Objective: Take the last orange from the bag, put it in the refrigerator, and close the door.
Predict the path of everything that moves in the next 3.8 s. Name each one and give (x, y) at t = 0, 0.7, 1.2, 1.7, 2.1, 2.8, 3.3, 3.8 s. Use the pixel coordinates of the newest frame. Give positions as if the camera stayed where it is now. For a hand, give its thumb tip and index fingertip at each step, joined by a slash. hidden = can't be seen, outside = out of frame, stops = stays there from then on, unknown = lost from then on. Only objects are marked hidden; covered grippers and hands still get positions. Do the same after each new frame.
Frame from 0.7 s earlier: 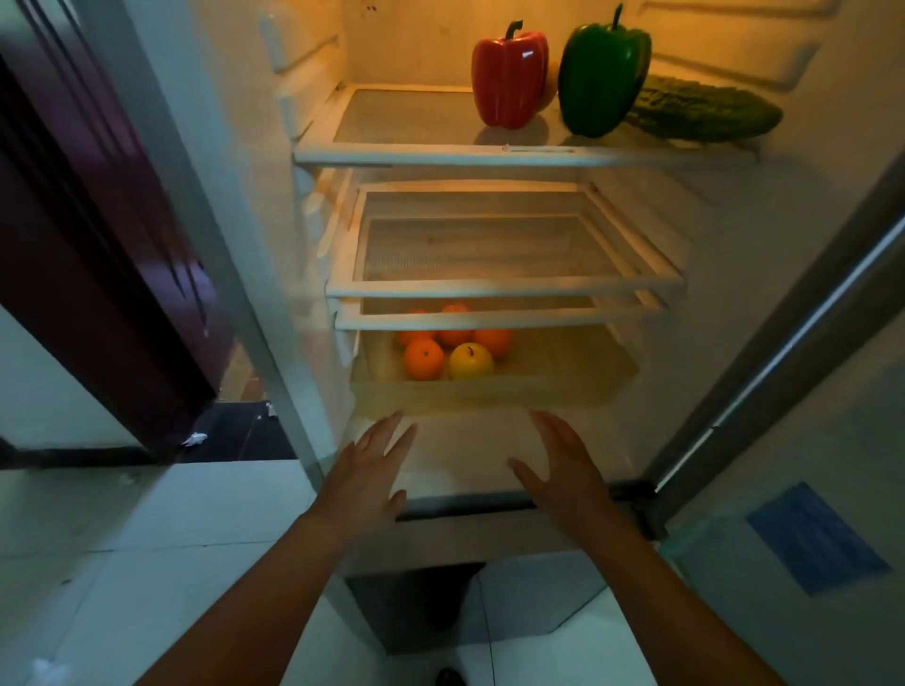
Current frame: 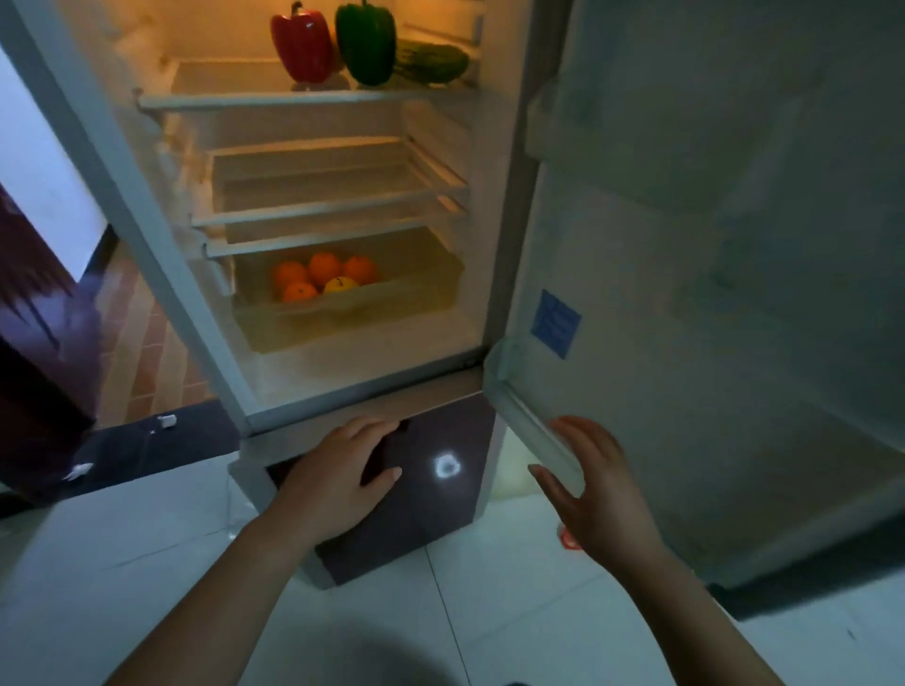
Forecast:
maroon refrigerator door: (714, 304) (714, 304) (709, 302) (685, 301) (525, 286) (447, 184) (386, 167) (399, 160)
left hand: (406, 459)/(403, 409) (823, 607)/(749, 527) (875, 656)/(821, 574) outside/(793, 659) outside (242, 469)/(123, 363) (228, 340)/(120, 245) (231, 327)/(133, 240)
right hand: (531, 470)/(548, 425) outside outside outside outside/(702, 660) (365, 426)/(387, 302) (342, 349)/(340, 252) (335, 338)/(331, 239)

